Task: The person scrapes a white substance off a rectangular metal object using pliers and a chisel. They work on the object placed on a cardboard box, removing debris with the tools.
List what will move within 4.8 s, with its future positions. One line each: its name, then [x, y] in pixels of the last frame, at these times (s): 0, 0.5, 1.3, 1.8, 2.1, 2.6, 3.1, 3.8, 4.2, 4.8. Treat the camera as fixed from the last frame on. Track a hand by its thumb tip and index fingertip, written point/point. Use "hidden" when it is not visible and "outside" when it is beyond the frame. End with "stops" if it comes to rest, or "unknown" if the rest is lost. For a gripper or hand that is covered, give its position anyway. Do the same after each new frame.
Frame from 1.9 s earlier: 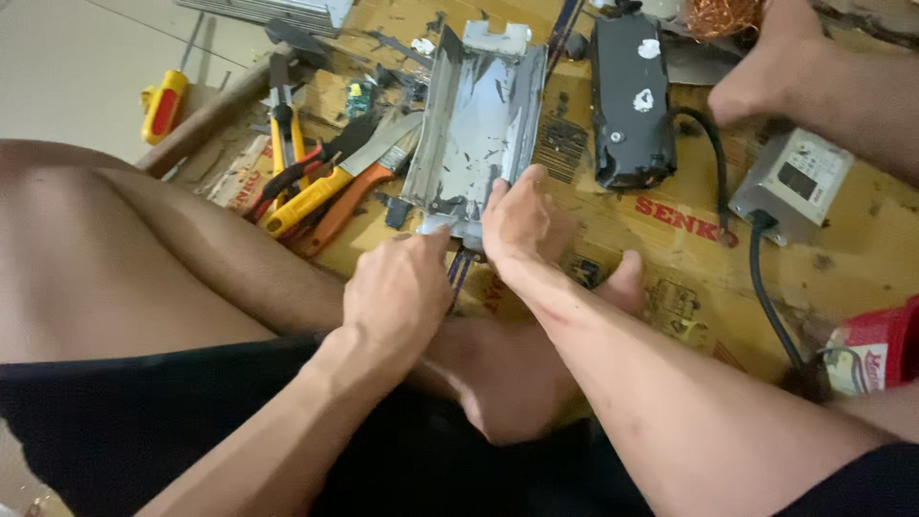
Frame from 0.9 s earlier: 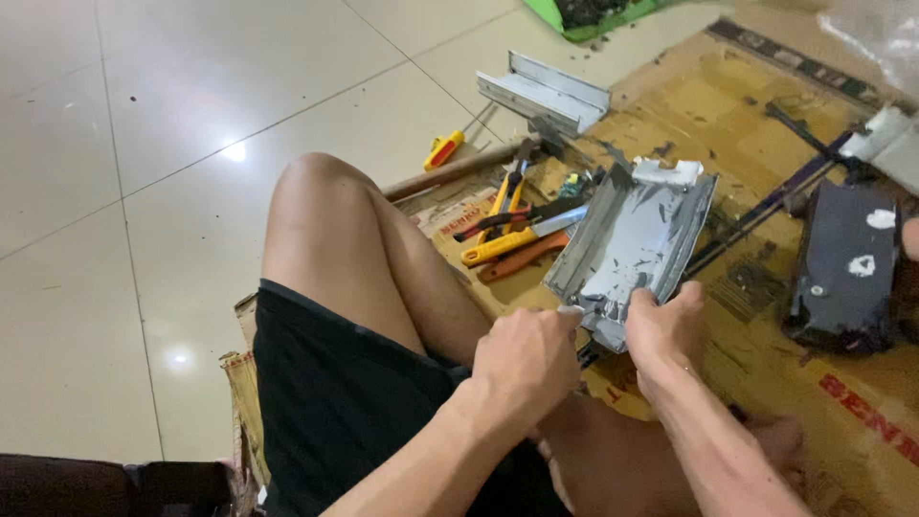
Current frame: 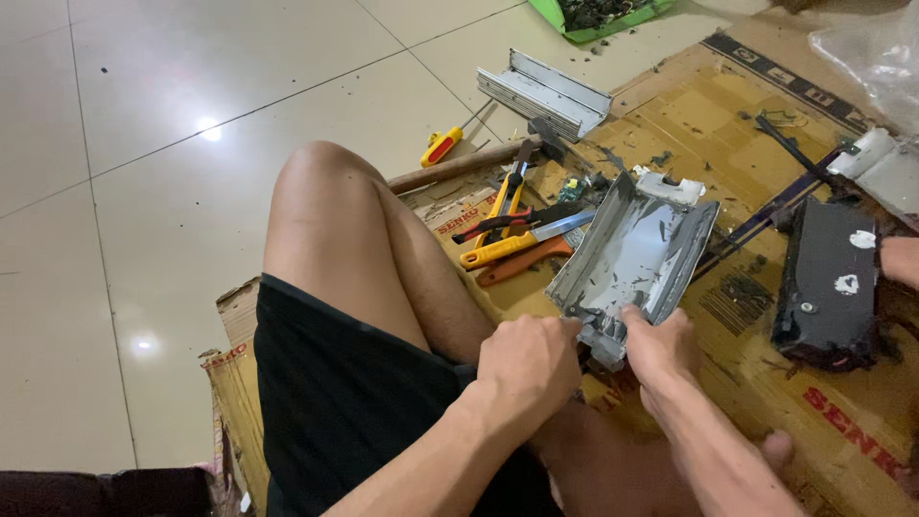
open rectangular metal casing: [636, 261] [636, 260] [645, 260] [644, 257] [650, 253] [650, 263] [647, 264] [682, 265] [667, 262] [668, 265]
yellow-handled scraper knife: [528, 237] [528, 237] [528, 237] [528, 237] [528, 237] [528, 237] [528, 237] [551, 235] [505, 263] [494, 275]
wooden-handled flat screwdriver: hidden hidden hidden hidden hidden hidden [513, 207] [490, 186] stops
left hand: [557, 359]/[578, 345] [557, 358]/[565, 364] [570, 353]/[583, 340] [564, 354]/[577, 350] [568, 346]/[583, 348] [547, 260]/[547, 268] [499, 203]/[505, 199] [559, 232]/[573, 224] [550, 266]/[551, 273] [567, 288]/[542, 296]
right hand: [629, 304]/[664, 324] [625, 311]/[656, 315] [635, 311]/[686, 311] [634, 309]/[683, 310] [641, 308]/[686, 309] [663, 320]/[700, 323] [676, 311]/[689, 320] [678, 308]/[684, 324] [624, 305]/[613, 329] [621, 307]/[619, 325]

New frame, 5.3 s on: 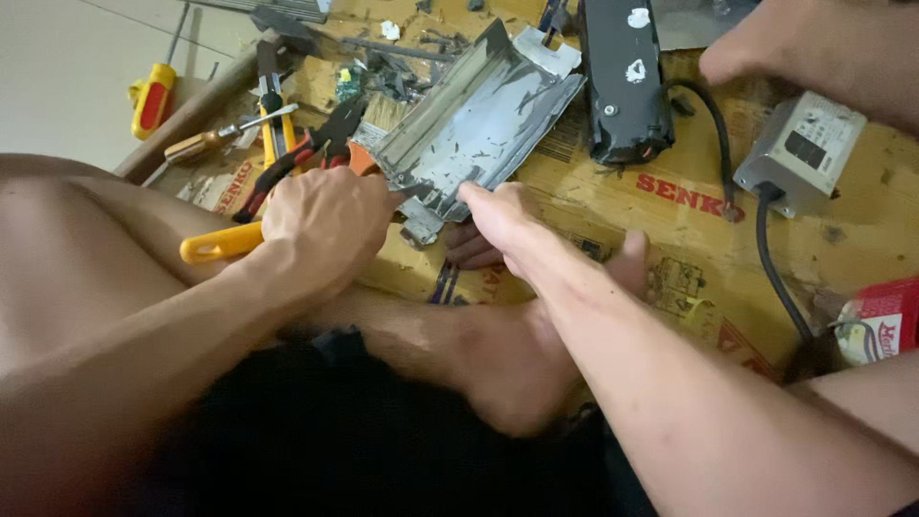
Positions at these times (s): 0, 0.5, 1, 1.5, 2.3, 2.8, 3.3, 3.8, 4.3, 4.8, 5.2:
yellow-handled scraper knife: [304, 223] [298, 209] [300, 216] [296, 213] [300, 211] [300, 215] [286, 214] [280, 203] [285, 209] [294, 215] [295, 219]
left hand: [381, 199]/[356, 222] [370, 206]/[355, 225] [366, 211]/[358, 230] [367, 209]/[344, 223] [360, 207]/[356, 223] [356, 224]/[346, 224] [343, 217]/[331, 227] [339, 205]/[332, 217] [344, 204]/[340, 212] [348, 213]/[342, 228] [351, 208]/[347, 222]
right hand: [459, 198]/[475, 217] [453, 193]/[452, 226] [456, 196]/[467, 220] [455, 196]/[464, 220] [451, 196]/[464, 218] [457, 193]/[480, 208] [459, 192]/[488, 206] [456, 193]/[477, 214] stops

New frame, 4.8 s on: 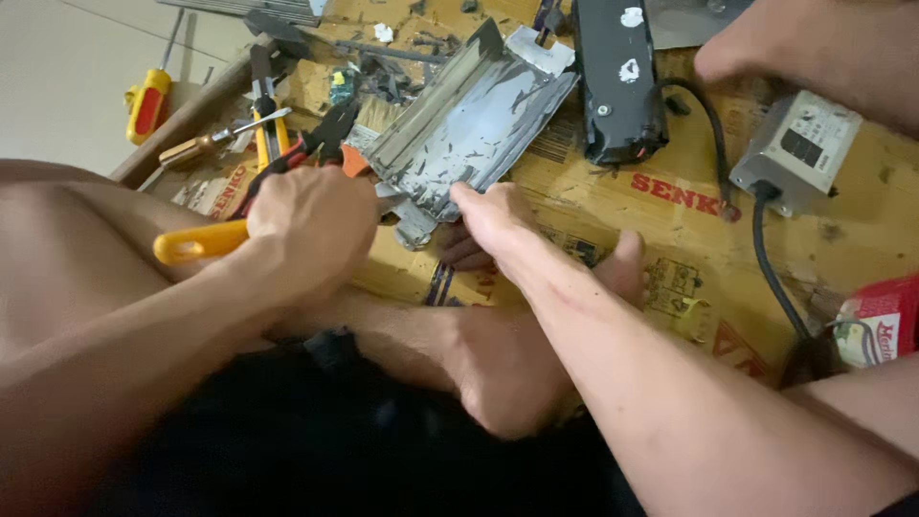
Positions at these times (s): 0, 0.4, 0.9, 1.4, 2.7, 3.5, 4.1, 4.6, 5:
yellow-handled scraper knife: [280, 225] [280, 229] [283, 223] [285, 208] [296, 218] [300, 209] [305, 214] [308, 205] [312, 208]
left hand: [341, 221]/[335, 236] [343, 216]/[340, 230] [368, 213]/[338, 222] [351, 202]/[339, 226] [358, 219]/[350, 225] [379, 203]/[360, 226] [372, 208]/[356, 230] [381, 183]/[361, 205] [388, 188]/[365, 211]

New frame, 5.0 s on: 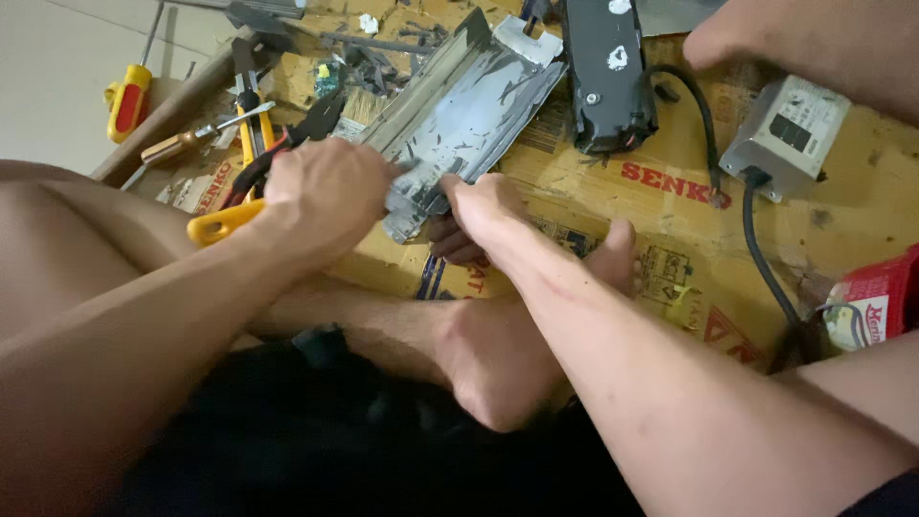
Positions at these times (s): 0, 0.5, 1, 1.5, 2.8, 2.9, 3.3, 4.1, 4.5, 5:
yellow-handled scraper knife: [299, 200] [285, 205] [309, 224] [295, 207] [258, 192] [273, 206] [279, 207] [275, 215] [247, 193] [270, 217]
left hand: [377, 179]/[353, 203] [352, 214]/[343, 223] [402, 198]/[378, 218] [361, 194]/[336, 201] [334, 184]/[312, 204] [354, 208]/[338, 220] [346, 212]/[333, 219] [341, 200]/[323, 222] [318, 192]/[302, 214] [333, 219]/[325, 222]

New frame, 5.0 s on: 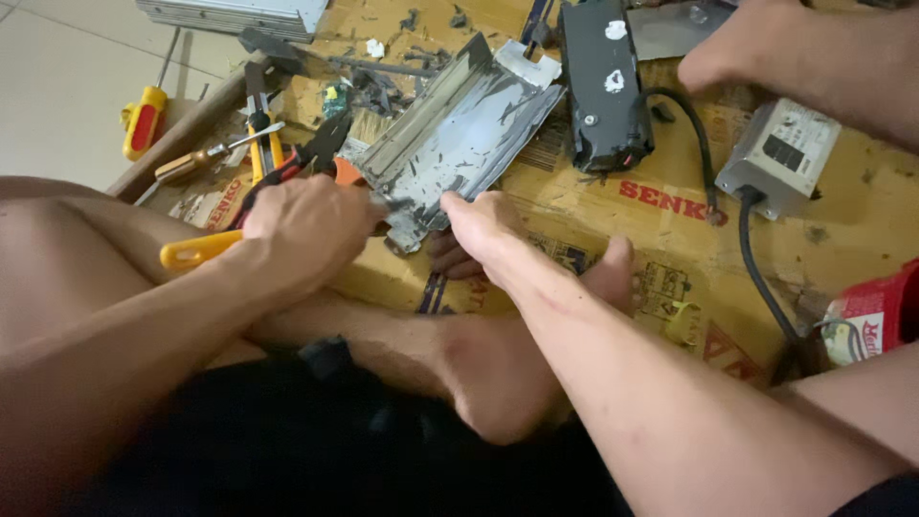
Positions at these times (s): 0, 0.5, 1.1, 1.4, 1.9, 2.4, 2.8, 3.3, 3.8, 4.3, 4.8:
open rectangular metal casing: [459, 139] [463, 139] [448, 121] [441, 125] [429, 133] [429, 131] [431, 127] [461, 140] [458, 162] [473, 142] [467, 151]
yellow-handled scraper knife: [280, 233] [271, 218] [266, 194] [284, 189] [306, 162] [317, 187] [331, 224] [311, 224] [315, 256] [340, 236] [326, 258]
left hand: [340, 234]/[332, 237] [365, 205]/[341, 215] [323, 180]/[336, 187] [378, 188]/[363, 205] [395, 174]/[369, 195] [416, 212]/[377, 218] [401, 226]/[387, 247] [383, 223]/[381, 236] [381, 219]/[383, 237] [400, 201]/[402, 216] [402, 226]/[395, 227]
right hand: [436, 204]/[454, 224] [441, 203]/[474, 221] [450, 162]/[502, 170] [464, 201]/[493, 145] [469, 193]/[497, 168] [463, 193]/[496, 179] [465, 193]/[498, 180] [457, 211]/[484, 223] [465, 211]/[475, 229] [515, 173]/[536, 138] [492, 192]/[527, 158]

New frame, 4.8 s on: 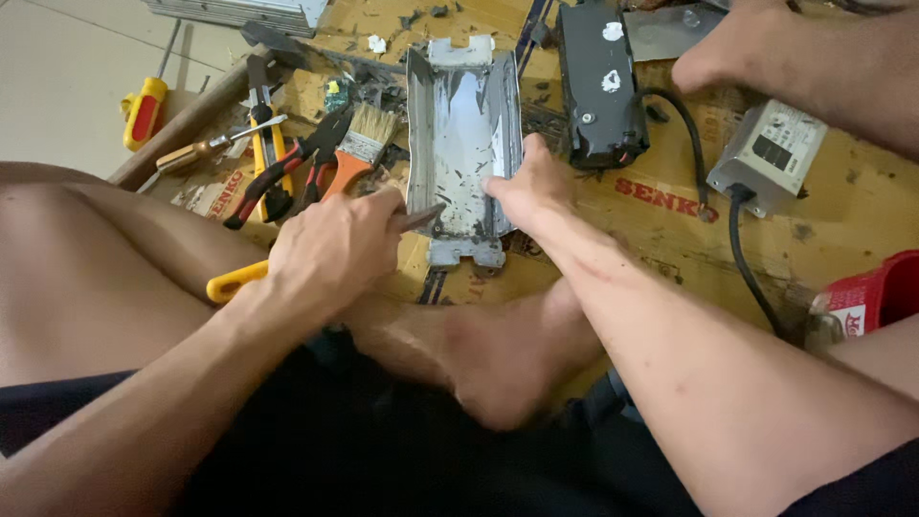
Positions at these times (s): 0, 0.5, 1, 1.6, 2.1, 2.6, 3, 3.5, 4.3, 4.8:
open rectangular metal casing: [464, 151] [439, 169] stops
yellow-handled scraper knife: [324, 253] [335, 145] [348, 132] [356, 144] [351, 128] [354, 140] [361, 146] [344, 128] [345, 149] [346, 151]
left hand: [401, 222]/[393, 224] [390, 152]/[397, 161] [452, 173]/[404, 181] [454, 198]/[410, 200] [447, 176]/[403, 184] [450, 183]/[412, 188] [452, 188]/[427, 194] [448, 178]/[395, 184] [445, 181]/[414, 189] [440, 184]/[414, 188]
right hand: [488, 191]/[521, 159] [486, 171]/[494, 187] [483, 173]/[494, 188] [482, 189]/[492, 199] [486, 170]/[494, 189] [484, 173]/[494, 188] [481, 183]/[489, 194] [483, 172]/[493, 191] [460, 193]/[489, 189] [447, 199]/[489, 192]

